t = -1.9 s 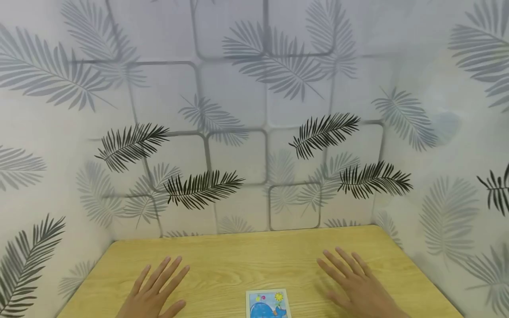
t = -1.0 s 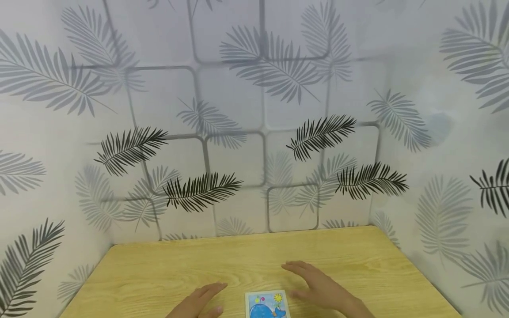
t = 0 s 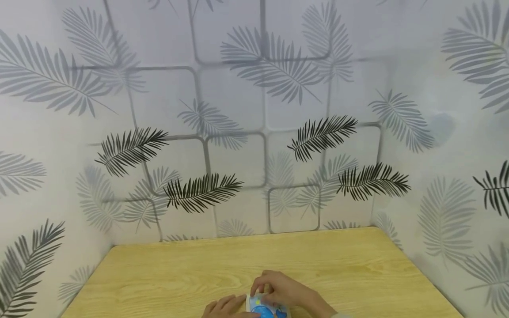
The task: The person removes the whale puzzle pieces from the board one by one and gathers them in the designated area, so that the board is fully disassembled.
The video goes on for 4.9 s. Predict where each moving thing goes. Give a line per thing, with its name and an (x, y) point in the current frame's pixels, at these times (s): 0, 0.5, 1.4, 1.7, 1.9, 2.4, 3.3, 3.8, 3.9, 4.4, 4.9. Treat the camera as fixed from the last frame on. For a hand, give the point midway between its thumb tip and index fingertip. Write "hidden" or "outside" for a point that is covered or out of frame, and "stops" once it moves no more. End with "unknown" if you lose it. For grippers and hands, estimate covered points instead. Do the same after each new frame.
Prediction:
pale blue corner puzzle piece: (254, 301) (254, 302) (254, 300) (254, 301) (254, 301) (259, 297) (301, 300) stops
right hand: (257, 286) (255, 288) (257, 287) (257, 290) (256, 291) (260, 286) (299, 288) (275, 276) (272, 275) (265, 287) (264, 291)

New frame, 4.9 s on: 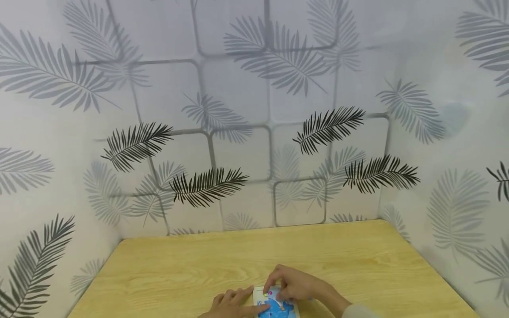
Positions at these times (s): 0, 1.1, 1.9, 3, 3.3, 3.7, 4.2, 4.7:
puzzle piece with pink dot: (272, 292) (275, 289) (319, 281) hidden hidden hidden hidden hidden
right hand: (271, 284) (272, 280) (315, 271) (299, 277) (287, 280) (284, 286) stops

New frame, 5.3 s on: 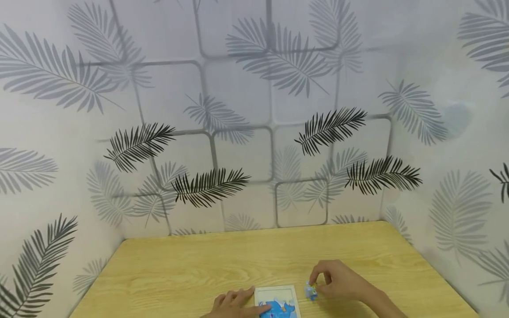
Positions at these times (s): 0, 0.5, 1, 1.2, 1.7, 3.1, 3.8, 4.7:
puzzle piece with yellow sun: (311, 290) (346, 289) (354, 291) (355, 292) hidden (354, 291) stops
blue whale head puzzle piece: (264, 305) (264, 305) (264, 305) (264, 305) (264, 305) (264, 307) (285, 290) (317, 306)
left hand: (269, 305) (268, 302) (263, 298) stops
right hand: (310, 277) (341, 277) (347, 282) (344, 277) (304, 278) (262, 298) (281, 280) (313, 297)

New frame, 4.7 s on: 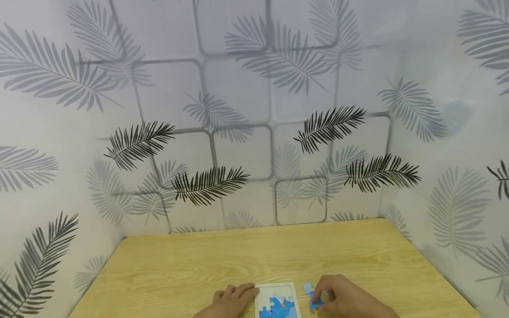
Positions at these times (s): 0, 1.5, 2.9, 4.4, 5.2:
blue whale body puzzle piece: (276, 304) (276, 304) (276, 303) (335, 307) (337, 310)
right hand: (312, 294) (277, 290) (275, 293) (329, 292) (318, 287)

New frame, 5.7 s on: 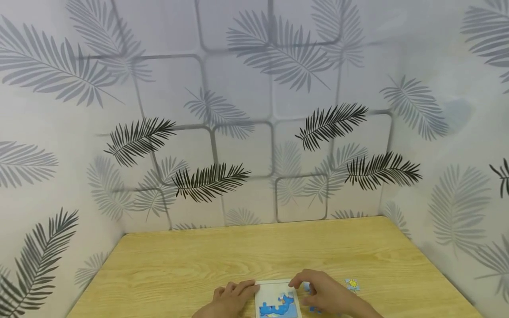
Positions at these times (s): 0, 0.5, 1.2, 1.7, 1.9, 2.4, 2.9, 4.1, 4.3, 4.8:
whale tail puzzle piece: (288, 299) (288, 299) (289, 293) (323, 288) (339, 293) (359, 304) hidden (362, 304) stops
right hand: (292, 283) (284, 290) (286, 283) (318, 280) (332, 283) (351, 294) (330, 281) (266, 299) stops

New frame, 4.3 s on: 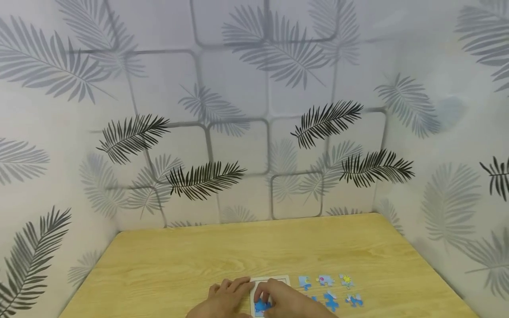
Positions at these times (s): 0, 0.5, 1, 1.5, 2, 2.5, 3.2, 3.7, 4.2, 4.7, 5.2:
blue whale chin corner puzzle piece: (260, 307) (261, 306) (261, 308) (266, 303) (309, 309) outside hidden hidden hidden hidden outside
blue whale belly puzzle piece: (272, 308) (272, 308) (272, 308) (272, 308) (272, 308) (272, 308) (272, 308) (272, 308) (272, 308) (273, 308) (288, 300)
right hand: (260, 297) (262, 298) (260, 300) (264, 292) (304, 298) (310, 310) (282, 290) (270, 295) (269, 297) (270, 300) (285, 288)

